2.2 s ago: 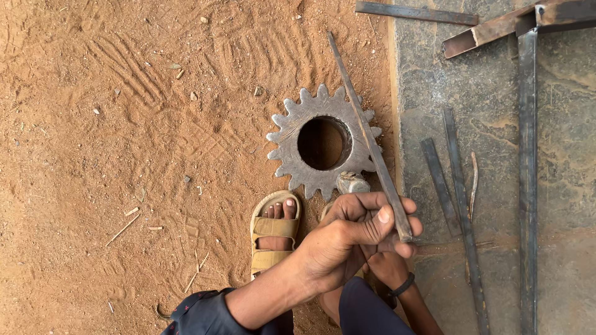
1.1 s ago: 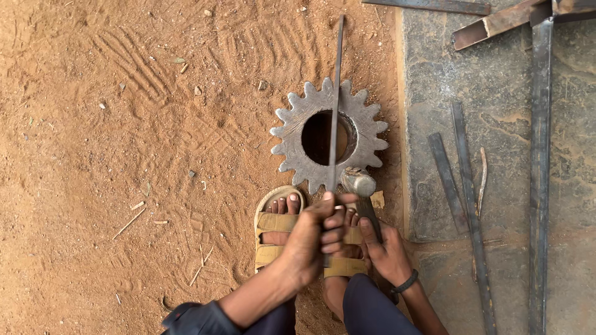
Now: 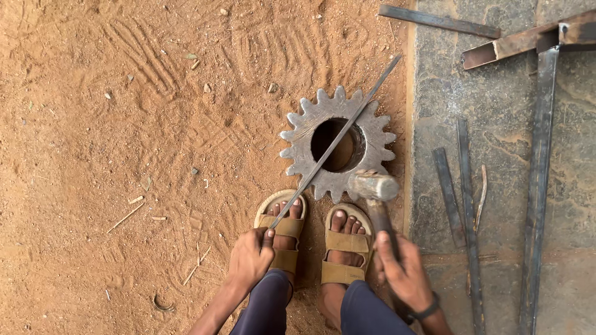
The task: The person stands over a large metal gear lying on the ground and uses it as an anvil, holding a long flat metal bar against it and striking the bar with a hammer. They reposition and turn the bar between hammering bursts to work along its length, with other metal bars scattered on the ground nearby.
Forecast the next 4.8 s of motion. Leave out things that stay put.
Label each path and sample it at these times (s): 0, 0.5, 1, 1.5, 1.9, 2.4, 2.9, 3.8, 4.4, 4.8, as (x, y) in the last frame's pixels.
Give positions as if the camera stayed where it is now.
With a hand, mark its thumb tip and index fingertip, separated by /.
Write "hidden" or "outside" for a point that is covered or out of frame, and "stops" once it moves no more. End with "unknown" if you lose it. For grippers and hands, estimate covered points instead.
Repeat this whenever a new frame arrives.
long thin metal bar: (332, 147) (339, 149) (333, 161) (321, 186) (313, 200) (298, 212) (283, 229) (336, 107) (336, 135) (360, 126)
hammer: (378, 209) (369, 167) (368, 174) (367, 178) (401, 203) (425, 217) (414, 218) (375, 207) (374, 208) (365, 180)
left hand: (270, 232)/(265, 232) (273, 233)/(271, 240) (265, 242)/(263, 252) (254, 260)/(250, 270) (245, 275)/(242, 284) (230, 286)/(228, 289) (222, 293)/(214, 294) (294, 213)/(298, 215) (336, 226)/(346, 223) (373, 196)/(391, 196)
right hand: (383, 239)/(374, 252) (370, 197)/(369, 212) (365, 196)/(371, 215) (372, 205)/(374, 220) (387, 229)/(392, 238) (401, 234)/(408, 228) (386, 232)/(387, 234) (376, 230)/(375, 247) (374, 231)/(374, 247) (372, 233)/(373, 241)

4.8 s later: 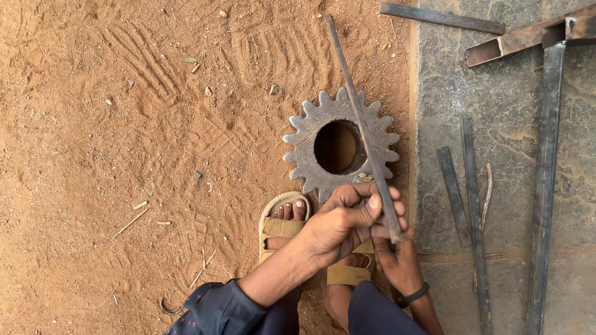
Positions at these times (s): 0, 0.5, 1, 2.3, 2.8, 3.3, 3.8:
long thin metal bar: (363, 128) (367, 120) (350, 137) (349, 151) (333, 156) (331, 176) (343, 128)
hammer: (369, 180) (389, 239) (386, 228) (517, 213) (464, 181) (377, 174) (388, 200)
left hand: (378, 199)/(396, 198) (382, 180)/(404, 177) (356, 183)/(380, 183) (280, 233)/(274, 236) (264, 240)/(261, 248) (252, 261)/(251, 272) (302, 222)/(311, 233)
right hand: (376, 233)/(377, 241) (378, 233)/(376, 247) (375, 233)/(375, 249) (477, 263)/(462, 240) (447, 233)/(441, 243) (376, 208)/(382, 218) (388, 226)/(388, 243)

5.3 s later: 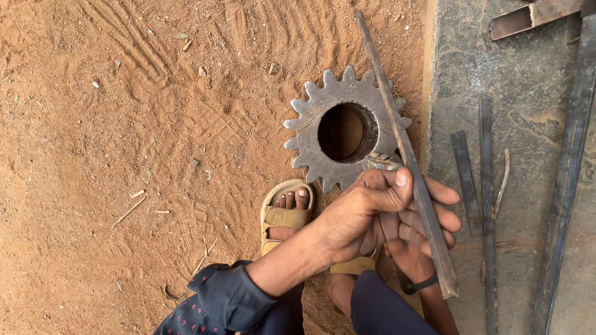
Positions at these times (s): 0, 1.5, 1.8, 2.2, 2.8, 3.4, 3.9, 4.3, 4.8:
long thin metal bar: (406, 152) (349, 99) (337, 128) (338, 139) (337, 149) (368, 116) (379, 93) (375, 89) (360, 122)
hammer: (384, 165) (392, 190) (392, 190) (428, 210) (518, 159) (509, 162) (475, 157) (425, 175) (392, 194)
left hand: (407, 171)/(443, 203) (295, 198)/(296, 224) (275, 216)/(273, 236) (275, 229)/(268, 251) (270, 234)/(266, 243) (303, 203)/(294, 213) (320, 176)/(307, 189) (308, 178)/(310, 194) (310, 234)/(320, 228)
right hand: (390, 227)/(387, 227) (386, 215)/(387, 227) (390, 216)/(390, 229) (424, 248)/(421, 245) (489, 229)/(465, 221) (472, 214)/(450, 212) (437, 197)/(426, 207) (417, 215)/(408, 228) (390, 218)/(391, 237)

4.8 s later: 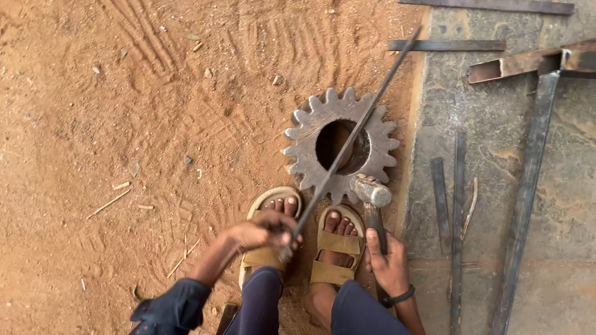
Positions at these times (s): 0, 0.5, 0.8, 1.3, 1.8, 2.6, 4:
long thin metal bar: (351, 140) (393, 184) (422, 189) (429, 188) (431, 187) (422, 189) (355, 164)
hammer: (373, 210) (370, 202) (371, 200) (375, 198) (377, 197) (378, 198) (368, 216)
left hand: (294, 241)/(304, 237) (392, 276)/(400, 278) (437, 267)/(442, 273) (443, 264)/(447, 273) (443, 243)/(441, 274) (428, 257)/(441, 276) (329, 253)/(347, 263)
right hand: (371, 233)/(369, 251) (392, 243)/(372, 243) (441, 255)/(409, 248) (448, 253)/(416, 239) (439, 243)/(409, 228) (460, 266)/(435, 245) (363, 239)/(359, 254)

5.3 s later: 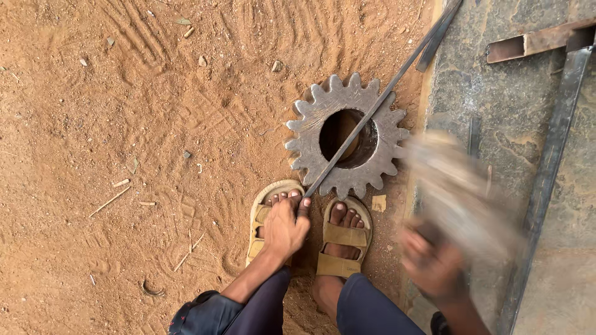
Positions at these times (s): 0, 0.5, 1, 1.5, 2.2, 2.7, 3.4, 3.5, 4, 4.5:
long thin metal bar: (368, 116) (357, 123) (337, 143) (326, 159) (296, 195) (283, 202) (309, 164) (322, 146) (352, 168) (401, 172)
hammer: (452, 212) (534, 236) (522, 237) (505, 197) (506, 220) (436, 210) (421, 187) (401, 192) (376, 188) (370, 174)
left hand: (306, 200)/(297, 201) (280, 217)/(276, 222) (259, 235)/(256, 244) (245, 246)/(241, 254) (220, 274)/(219, 284) (213, 272)/(213, 274) (242, 248)/(238, 243) (257, 237)/(258, 235) (340, 253)/(351, 251) (408, 226)/(426, 230)
right hand: (415, 228)/(402, 224) (465, 273)/(450, 245) (465, 267)/(455, 251) (465, 260)/(450, 253) (465, 230)/(426, 225) (417, 244)/(414, 245) (413, 230)/(399, 241) (397, 233)/(386, 243) (374, 225)/(371, 234) (368, 229)/(371, 228)

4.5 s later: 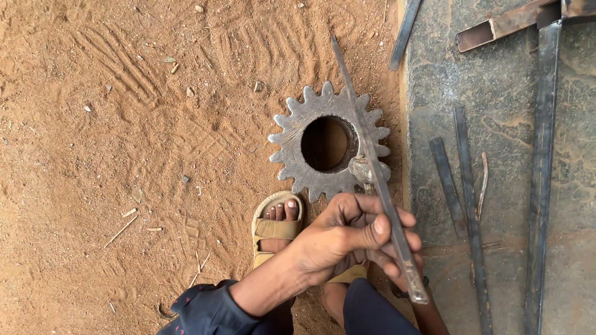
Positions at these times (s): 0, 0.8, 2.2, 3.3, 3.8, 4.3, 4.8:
long thin metal bar: (376, 169) (386, 166) (326, 119) (309, 180) (309, 190) (304, 198) (303, 200)
hammer: (366, 177) (369, 177) (376, 190) (369, 141) (366, 150) (363, 156) (360, 160)
left hand: (387, 221)/(410, 224) (399, 210)/(424, 215) (279, 222)/(283, 214) (248, 263)/(247, 279) (246, 275)/(241, 286) (244, 280)/(241, 287) (244, 285)/(240, 297)
right hand: (371, 232)/(375, 230) (380, 235)/(384, 233) (373, 226)/(372, 237) (379, 173)/(389, 182) (377, 184)/(384, 189) (378, 188)/(389, 201) (370, 195)/(377, 191)

